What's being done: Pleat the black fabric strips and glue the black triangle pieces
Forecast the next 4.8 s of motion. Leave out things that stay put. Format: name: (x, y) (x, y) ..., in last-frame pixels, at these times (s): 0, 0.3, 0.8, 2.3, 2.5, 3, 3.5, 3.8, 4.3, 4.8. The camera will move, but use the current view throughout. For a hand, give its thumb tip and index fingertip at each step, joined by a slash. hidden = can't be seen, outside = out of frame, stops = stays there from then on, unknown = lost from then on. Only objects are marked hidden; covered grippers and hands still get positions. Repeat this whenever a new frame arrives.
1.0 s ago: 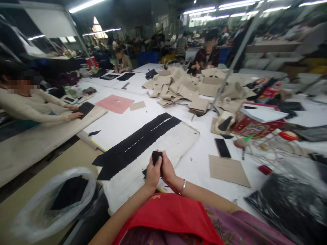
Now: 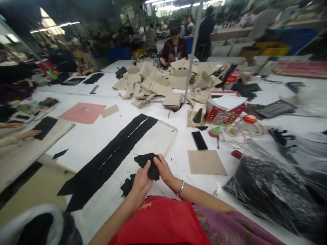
stack of black triangle fabric pieces: (149, 165) (145, 165) (137, 164) (169, 176) (174, 172) (173, 174) (173, 173) (174, 173) (173, 173) (172, 167)
left hand: (149, 162)/(152, 159) (146, 161)/(149, 157) (130, 159)/(134, 152) (166, 177)/(168, 175) (169, 174)/(169, 170) (167, 173)/(169, 173) (170, 170)/(170, 170) (171, 170)/(170, 171) (171, 173)/(170, 173) (172, 161)/(176, 162)
right hand: (153, 159)/(152, 159) (149, 163)/(145, 156) (151, 154)/(141, 150) (172, 175)/(167, 174) (176, 174)/(170, 172) (178, 173)/(176, 171) (178, 173)/(177, 171) (177, 171)/(176, 171) (175, 173)/(174, 172) (171, 167)/(170, 171)

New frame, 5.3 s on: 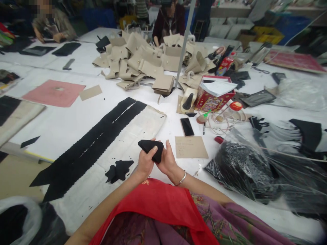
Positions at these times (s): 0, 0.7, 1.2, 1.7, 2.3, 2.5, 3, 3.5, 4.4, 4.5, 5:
stack of black triangle fabric pieces: (153, 149) (144, 163) (146, 166) (149, 166) (149, 164) (152, 161) (156, 160) (143, 162) (105, 172) (101, 172) (103, 167)
left hand: (157, 147)/(154, 139) (151, 165)/(152, 157) (153, 171)/(154, 160) (155, 171)/(157, 170) (155, 169)/(156, 166) (158, 168)/(159, 170) (150, 171)/(149, 172) (144, 168)/(144, 166) (102, 174)/(104, 170) (102, 173)/(106, 171) (101, 165)/(101, 165)
right hand: (167, 140)/(153, 144) (149, 157)/(146, 152) (148, 158)/(149, 158) (143, 163)/(143, 163) (151, 161)/(151, 166) (154, 160)/(156, 160) (156, 159)/(158, 159) (142, 161)/(143, 163) (105, 172)/(111, 174) (102, 171)/(107, 173) (100, 165)/(106, 165)

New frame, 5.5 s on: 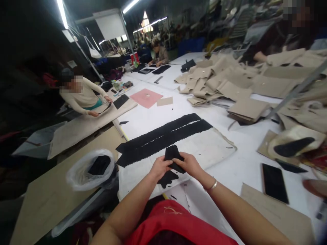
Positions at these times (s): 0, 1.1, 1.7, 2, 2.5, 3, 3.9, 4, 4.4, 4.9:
stack of black triangle fabric pieces: (174, 159) (202, 142) (210, 136) (214, 132) (215, 134) (215, 134) (216, 134) (217, 134) (218, 132) (216, 135)
left hand: (173, 162)/(173, 158) (199, 142)/(199, 142) (208, 137)/(208, 136) (214, 132)/(212, 131) (213, 133)/(211, 131) (213, 133)/(212, 131) (214, 133)/(212, 132) (214, 133)/(213, 132) (216, 130)/(214, 129) (213, 134)/(213, 133)
right hand: (174, 159)/(175, 160) (202, 140)/(206, 140) (213, 135)/(216, 135) (217, 130)/(220, 133) (221, 133)/(222, 135) (222, 134)/(222, 134) (223, 132)/(222, 134) (223, 132)/(222, 134) (221, 128)/(221, 133) (220, 134)/(221, 136)

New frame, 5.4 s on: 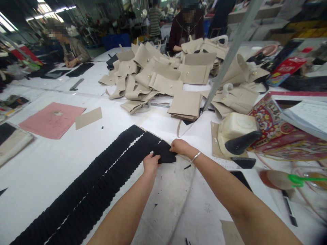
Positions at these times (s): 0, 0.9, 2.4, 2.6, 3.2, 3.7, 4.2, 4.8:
stack of black triangle fabric pieces: (165, 153) (165, 154) (163, 154) (163, 155) (163, 156) (162, 156) (162, 156) (160, 160)
left hand: (160, 156)/(160, 153) (161, 155)/(159, 153) (159, 157)/(158, 155) (159, 157)/(158, 155) (158, 158)/(157, 156) (158, 158)/(158, 156) (157, 159)/(156, 157) (156, 161)/(155, 156)
right hand: (171, 151)/(174, 149) (170, 146)/(170, 147) (172, 151)/(171, 152) (172, 151)/(171, 151) (172, 151)/(171, 150) (167, 150)/(168, 150) (167, 153)/(168, 152) (162, 149)/(162, 151)

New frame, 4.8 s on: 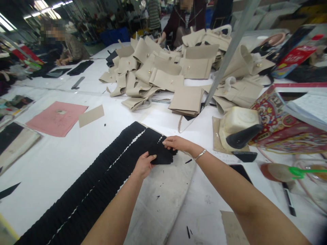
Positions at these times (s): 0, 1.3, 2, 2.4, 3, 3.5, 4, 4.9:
left hand: (158, 156)/(157, 151) (159, 157)/(159, 155) (158, 156)/(158, 156) (158, 157)/(158, 156) (158, 157)/(158, 156) (158, 157)/(158, 156) (157, 158)/(156, 159) (157, 159)/(157, 160)
right hand: (163, 144)/(163, 146) (169, 151)/(170, 153) (169, 150)/(170, 149) (169, 150)/(170, 148) (168, 151)/(169, 150) (167, 153)/(167, 151) (167, 152)/(168, 151) (165, 154)/(166, 153)

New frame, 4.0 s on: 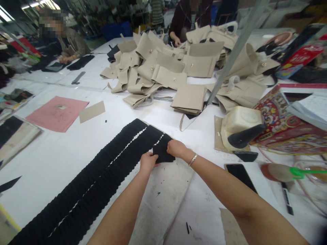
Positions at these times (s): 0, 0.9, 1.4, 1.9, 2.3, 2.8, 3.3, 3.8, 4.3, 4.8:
stack of black triangle fabric pieces: (163, 153) (162, 154) (163, 154) (162, 154) (161, 154) (161, 155) (160, 156) stops
left hand: (159, 155)/(158, 157) (159, 156)/(158, 158) (159, 156)/(158, 158) (157, 157)/(156, 158) (156, 157)/(156, 157) (156, 157)/(156, 158) (153, 159)/(153, 159) stops

